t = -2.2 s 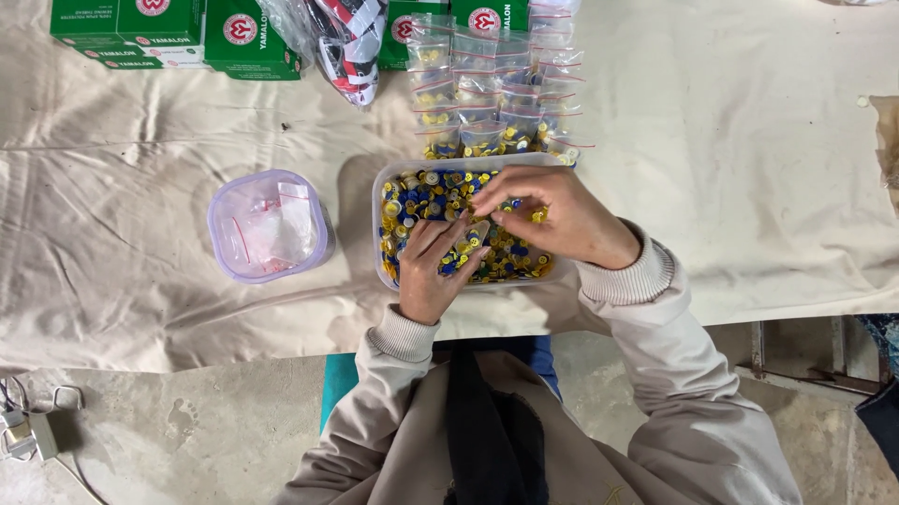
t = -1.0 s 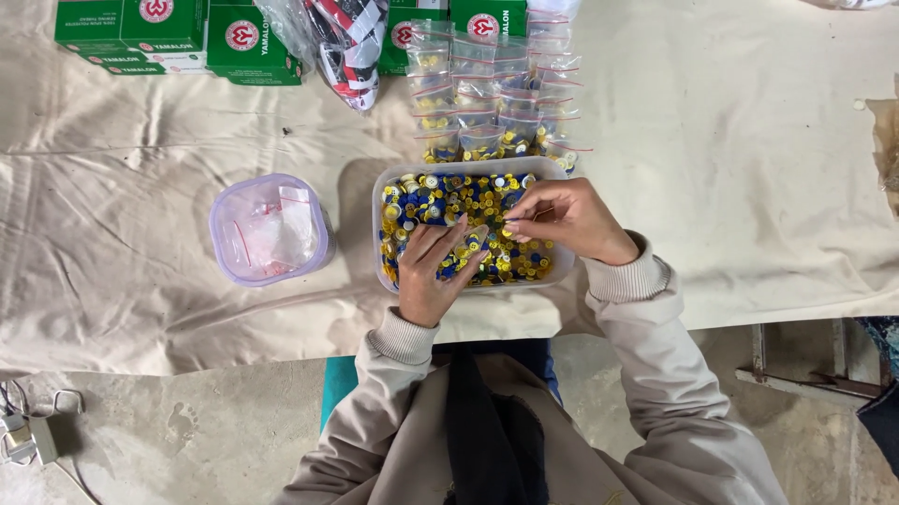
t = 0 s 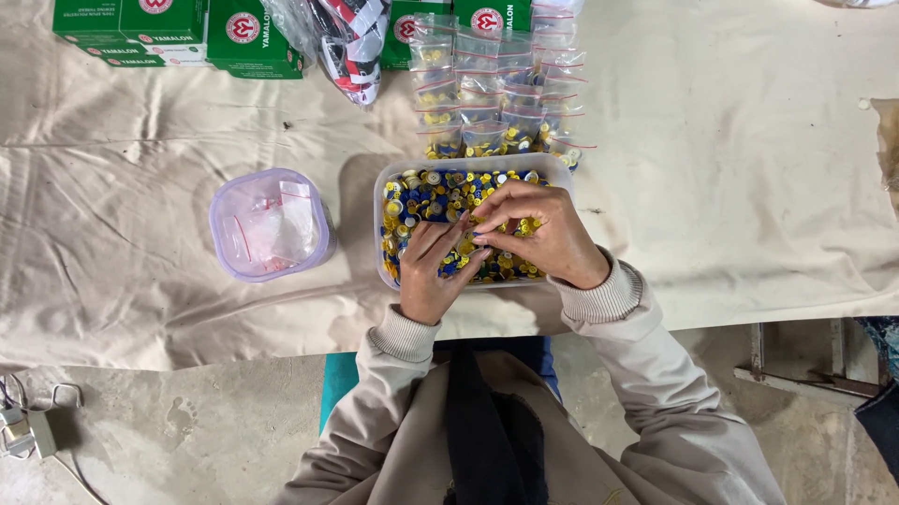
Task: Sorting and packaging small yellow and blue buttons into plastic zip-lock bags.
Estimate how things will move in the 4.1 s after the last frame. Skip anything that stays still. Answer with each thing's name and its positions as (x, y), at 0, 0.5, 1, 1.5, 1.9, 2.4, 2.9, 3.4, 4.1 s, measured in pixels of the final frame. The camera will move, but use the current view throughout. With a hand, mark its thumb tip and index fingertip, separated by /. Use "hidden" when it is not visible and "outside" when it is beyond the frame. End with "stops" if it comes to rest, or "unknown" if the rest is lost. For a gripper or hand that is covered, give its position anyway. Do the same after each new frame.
pinch of small yellow buttons: hidden hidden hidden (515, 221) (484, 231) (479, 237) (483, 230) (477, 223) hidden
right hand: (476, 235)/(475, 230) (511, 219)/(508, 213) (500, 269)/(498, 258) (513, 228)/(505, 220) (485, 237)/(475, 226) (483, 242)/(468, 233) (480, 239)/(464, 229) (470, 230)/(461, 222) (474, 238)/(466, 234)

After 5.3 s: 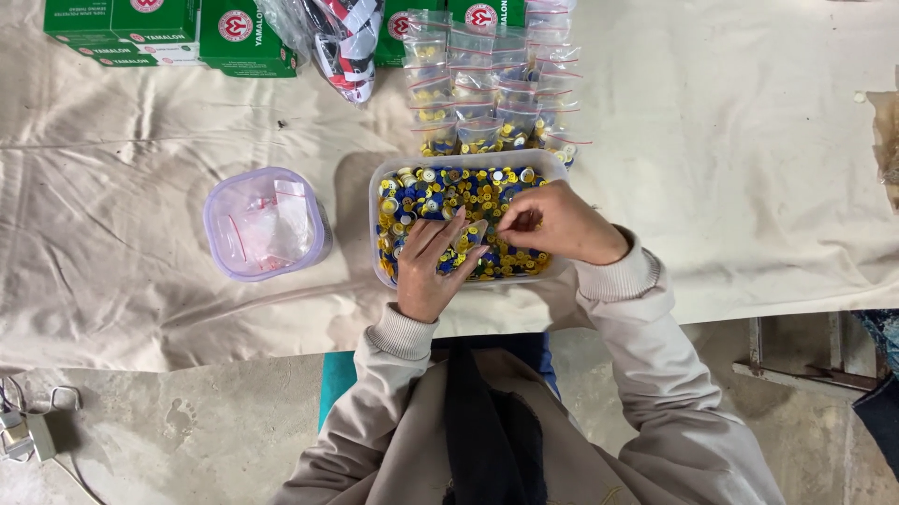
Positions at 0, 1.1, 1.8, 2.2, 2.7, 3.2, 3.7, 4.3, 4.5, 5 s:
clear zip-lock bag of buttons: (465, 241) (472, 210) (472, 208) (473, 197) (488, 193) (491, 186) (519, 130) (518, 139) (523, 134) (523, 134)
left hand: (480, 244)/(464, 213) (477, 207)/(480, 200) (497, 232)/(499, 183) (486, 199)/(487, 200) (475, 165)/(481, 181) (483, 184)/(468, 134) (326, 195)/(321, 177) (232, 218)/(227, 208) (263, 233)/(249, 213) (271, 212)/(257, 197)
right hand: (503, 233)/(497, 230) (502, 204)/(484, 187) (481, 186)/(479, 177) (487, 184)/(485, 180) (495, 168)/(490, 171) (497, 167)/(501, 163) (528, 120)/(528, 113) (525, 128)/(525, 128) (529, 118)/(530, 101) (561, 172)/(563, 163)

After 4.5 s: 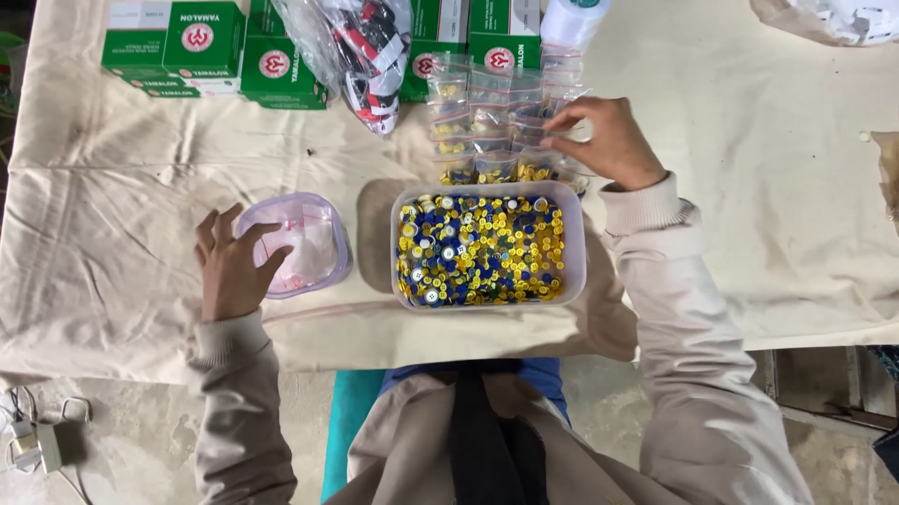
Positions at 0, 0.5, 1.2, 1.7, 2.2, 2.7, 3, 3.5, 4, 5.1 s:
small clear zip-lock bag: hidden hidden (464, 306) (483, 288) (482, 268) (474, 268) (459, 249) (484, 280) (487, 255) (441, 244)
left hand: (287, 250)/(275, 230) (295, 230)/(283, 216) (441, 305)/(435, 289) (459, 302)/(466, 296) (484, 305)/(470, 305) (471, 302)/(468, 314) (481, 281)/(476, 303) (464, 260)/(482, 247) (488, 255)/(488, 233) (456, 257)/(428, 224)
right hand: (543, 147)/(544, 132) (575, 198)/(577, 189) (474, 323)/(476, 256) (495, 280)/(507, 252) (476, 304)/(480, 308) (495, 276)/(487, 265) (490, 275)/(479, 274) (486, 291)/(491, 283) (482, 256)/(494, 249) (477, 252)/(475, 245)

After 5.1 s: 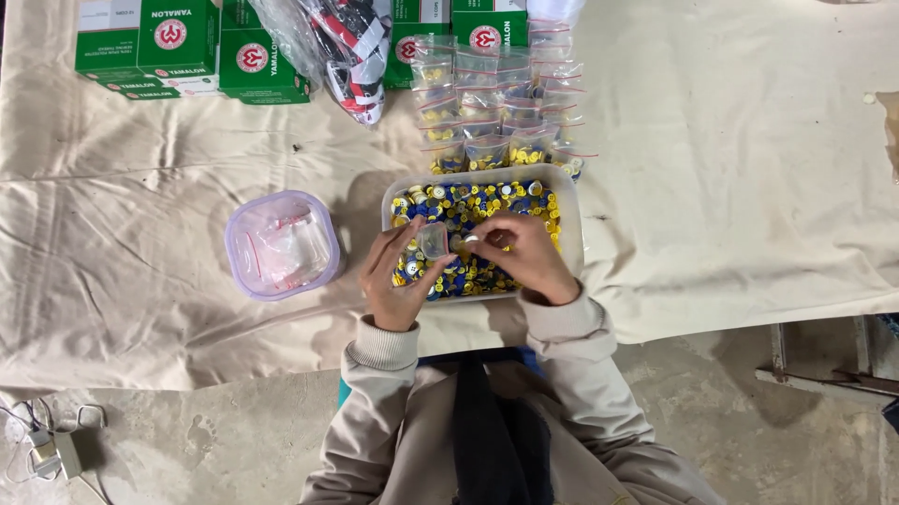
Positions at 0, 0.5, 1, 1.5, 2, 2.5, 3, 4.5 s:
small clear zip-lock bag: (433, 241) (451, 244) (447, 244) (447, 245) (420, 240) (410, 245) (443, 248) (422, 242)
left hand: (450, 253)/(418, 221) (466, 255)/(439, 219) (458, 252)/(439, 226) (459, 252)/(435, 220) (440, 253)/(402, 219) (435, 257)/(393, 227) (458, 260)/(433, 226) (441, 257)/(411, 223)
right hand: (471, 246)/(470, 239) (463, 248)/(465, 241) (460, 249)/(460, 241) (462, 242)/(451, 237) (474, 224)/(467, 212) (455, 250)/(456, 244) (489, 232)/(486, 220) (478, 231)/(472, 219)

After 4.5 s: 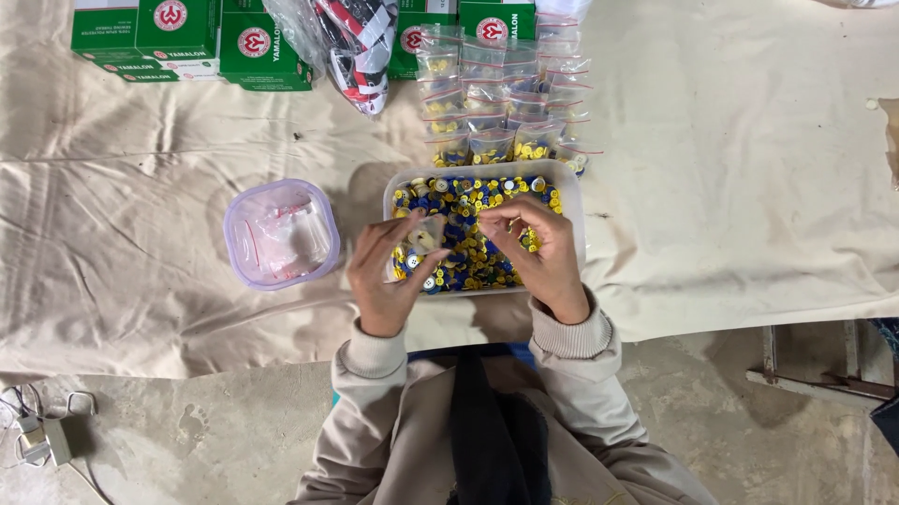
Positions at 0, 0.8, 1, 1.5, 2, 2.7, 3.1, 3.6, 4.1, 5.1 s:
small clear zip-lock bag: (426, 234) (397, 230) (403, 231) (454, 238) (454, 236) (454, 235) (425, 230) (420, 232) (456, 240) (457, 242)
left hand: (444, 250)/(415, 216) (416, 240)/(380, 208) (423, 244)/(390, 210) (470, 252)/(447, 223) (472, 245)/(445, 215) (464, 244)/(443, 213) (446, 237)/(419, 208) (441, 238)/(412, 209) (470, 250)/(449, 219) (474, 253)/(451, 224)
right hand: (483, 225)/(477, 213) (421, 278)/(426, 272) (427, 269)/(429, 263) (477, 231)/(478, 214) (472, 234)/(474, 216) (467, 233)/(467, 225) (459, 242)/(457, 241) (459, 247)/(456, 242) (476, 242)/(474, 224) (475, 233)/(463, 218)

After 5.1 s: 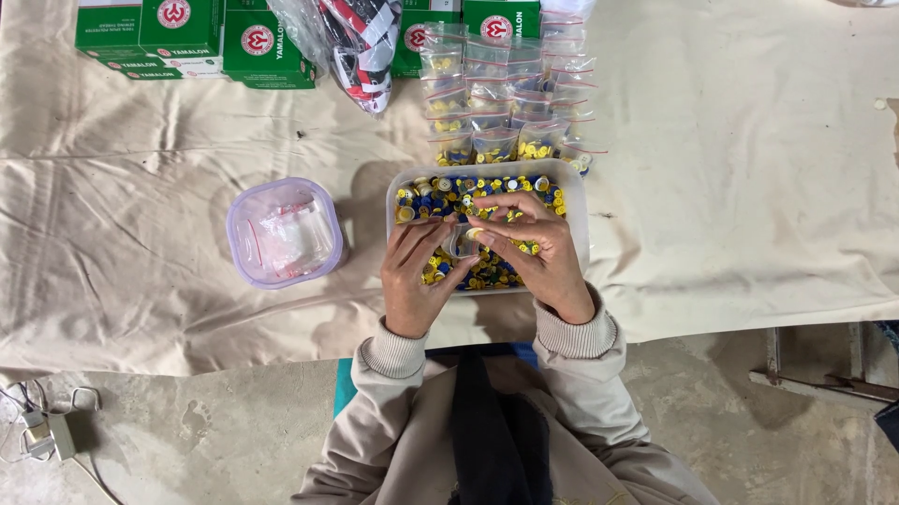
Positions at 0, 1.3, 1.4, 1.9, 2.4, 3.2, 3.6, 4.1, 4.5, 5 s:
small clear zip-lock bag: (461, 241) (438, 233) (446, 236) (465, 243) (468, 244) (462, 238) (437, 233) (441, 232) (452, 238) (464, 244)
small blue button: hidden hidden hidden hidden hidden hidden hidden hidden (496, 231) (476, 237)
left hand: (478, 252)/(455, 223) (453, 244)/(429, 213) (459, 247)/(438, 216) (478, 253)/(458, 221) (483, 254)/(463, 224) (475, 249)/(454, 218) (456, 242)/(428, 211) (458, 244)/(431, 211) (466, 248)/(443, 217) (478, 253)/(458, 223)
right hand: (478, 233)/(467, 217) (475, 239)/(473, 230) (488, 236)/(485, 227) (485, 236)/(484, 223) (479, 236)/(480, 219) (489, 224)/(482, 201) (469, 258)/(468, 248) (458, 265)/(454, 258) (494, 242)/(493, 230) (481, 240)/(471, 231)

